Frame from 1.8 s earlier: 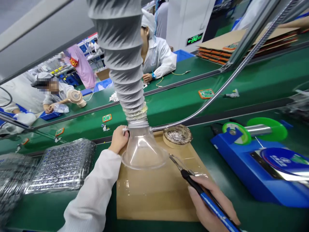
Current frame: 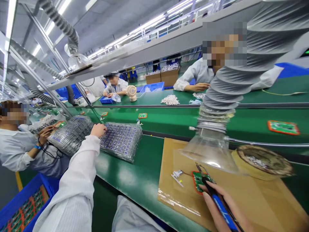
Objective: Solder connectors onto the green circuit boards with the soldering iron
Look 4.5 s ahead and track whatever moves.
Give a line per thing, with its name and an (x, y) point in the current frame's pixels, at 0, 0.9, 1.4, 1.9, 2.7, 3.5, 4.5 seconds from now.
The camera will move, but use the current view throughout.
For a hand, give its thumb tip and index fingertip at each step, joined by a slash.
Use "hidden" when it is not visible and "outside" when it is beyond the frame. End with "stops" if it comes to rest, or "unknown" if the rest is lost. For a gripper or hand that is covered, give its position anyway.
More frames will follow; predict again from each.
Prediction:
blue soldering iron: (217, 201) (225, 212) (230, 211) (257, 219) (254, 221) (251, 225) (251, 224)
green circuit board with orange rim: (203, 182) (199, 182) (200, 184) (197, 188) (198, 196) stops
small metal connector: hidden (195, 201) (197, 192) (195, 175) (197, 178) stops
left hand: (105, 131)/(106, 133) (207, 206)/(196, 205) (202, 196)/(197, 198) (191, 175)/(191, 179) (188, 174)/(188, 178) stops
right hand: (205, 194)/(206, 182) (204, 198)/(210, 189) (207, 193)/(212, 188) (229, 194)/(233, 189) (229, 202)/(228, 200) stops

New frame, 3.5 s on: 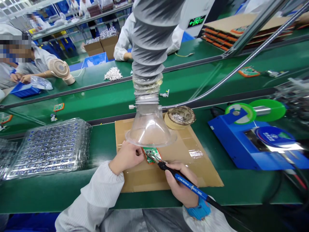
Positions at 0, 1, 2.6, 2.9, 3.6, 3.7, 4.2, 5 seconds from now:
blue soldering iron: (181, 179) (181, 179) (210, 168) (209, 166) (195, 169) (180, 174) (162, 167) (167, 170)
green circuit board with orange rim: (152, 155) (153, 155) (60, 111) stops
green circuit board with orange rim: (195, 105) (195, 105) (195, 105) (195, 105) (150, 192) (148, 190) (142, 185) (144, 176)
left hand: (139, 155)/(139, 159) (139, 154)/(140, 159) (117, 106)/(116, 99) (129, 106)/(129, 103) (136, 172)/(142, 169) (134, 177)/(142, 170) (31, 150)/(39, 143) (40, 139)/(44, 138)
right hand: (166, 169)/(166, 168) (166, 169)/(166, 168) (196, 158)/(198, 151) (195, 159)/(197, 151) (180, 163)/(181, 153) (166, 169)/(166, 156) (153, 169)/(153, 157) (156, 166)/(155, 154)

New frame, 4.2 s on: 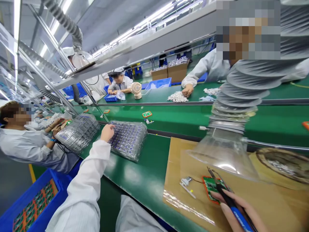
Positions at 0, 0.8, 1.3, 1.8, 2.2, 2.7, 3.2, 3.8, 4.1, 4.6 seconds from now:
blue soldering iron: (232, 206) (242, 213) (247, 217) (258, 223) (256, 223) outside outside outside outside outside
green circuit board with orange rim: (212, 189) (215, 183) (228, 182) (229, 182) (227, 182) (221, 185) stops
small metal connector: hidden (125, 122) (209, 196) (215, 195) (213, 188) (208, 184) stops
left hand: (112, 129)/(115, 127) (125, 124)/(124, 125) (218, 203)/(207, 200) (217, 198)/(214, 202) (212, 190)/(210, 194) (201, 180)/(202, 185) stops
right hand: (217, 200)/(219, 189) (223, 197)/(224, 187) (218, 201)/(226, 190) (224, 198)/(232, 192) (225, 198)/(231, 191) (264, 219)/(259, 215) (250, 213)/(247, 210) (248, 212)/(246, 210) (249, 212)/(247, 210) (248, 215)/(248, 212)

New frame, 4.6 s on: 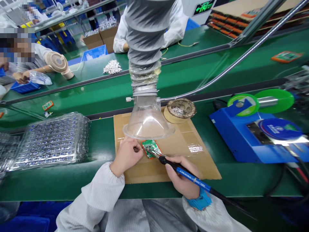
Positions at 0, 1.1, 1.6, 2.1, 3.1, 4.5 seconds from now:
blue soldering iron: (182, 172) (212, 146) (206, 154) (204, 154) (170, 160) (154, 162)
green circuit board with orange rim: (152, 149) (154, 149) (119, 122) (43, 109) stops
green circuit board with orange rim: (178, 79) (178, 79) (178, 79) (178, 79) (124, 176) (129, 171)
left hand: (140, 150)/(140, 155) (139, 151)/(139, 155) (110, 118)/(109, 119) unknown
right hand: (166, 163)/(166, 161) (194, 136)/(199, 126) (191, 146)/(196, 139) (190, 147)/(193, 140) (156, 153)/(157, 142) (148, 163)/(145, 152)

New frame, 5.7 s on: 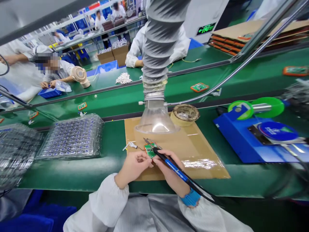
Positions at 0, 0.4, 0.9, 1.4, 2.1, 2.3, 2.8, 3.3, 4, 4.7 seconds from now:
blue soldering iron: (169, 162) (185, 166) (183, 169) (166, 161) (170, 160) (172, 161) (172, 160) (177, 163) (186, 169) (185, 172)
small metal connector: (151, 159) (146, 152) (147, 152) (147, 156) (150, 155) stops
left hand: (154, 160)/(151, 163) (143, 152)/(143, 156) (143, 150)/(143, 154) (147, 156)/(146, 160) (150, 156)/(150, 159) (151, 155)/(151, 159) (154, 157)/(153, 160) (148, 155)/(148, 158) (145, 152)/(146, 157) (146, 152)/(146, 157)
right hand: (155, 158)/(158, 153) (169, 158)/(169, 154) (169, 163)/(168, 160) (153, 157)/(156, 149) (155, 155)/(159, 148) (155, 155)/(160, 148) (156, 154)/(161, 148) (161, 156)/(164, 149) (172, 162)/(171, 161) (170, 164)/(170, 163)

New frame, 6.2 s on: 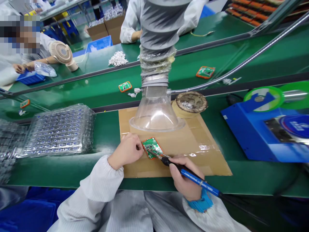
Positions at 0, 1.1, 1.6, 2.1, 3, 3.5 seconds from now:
blue soldering iron: (187, 173) (235, 146) (219, 157) (215, 155) (227, 160) (159, 165)
green circuit board with orange rim: (153, 148) (152, 148) (143, 149) (121, 79) stops
green circuit board with orange rim: (126, 86) (126, 86) (126, 86) (101, 91) (133, 136) (152, 150)
left hand: (141, 149)/(140, 154) (140, 148)/(139, 153) (135, 147)/(132, 150) (113, 87)/(111, 87) (124, 127)/(121, 131) (90, 142)/(94, 141)
right hand: (170, 162)/(170, 162) (216, 134)/(220, 125) (201, 145)/(205, 138) (198, 146)/(201, 140) (208, 147)/(210, 142) (147, 165)/(148, 149)

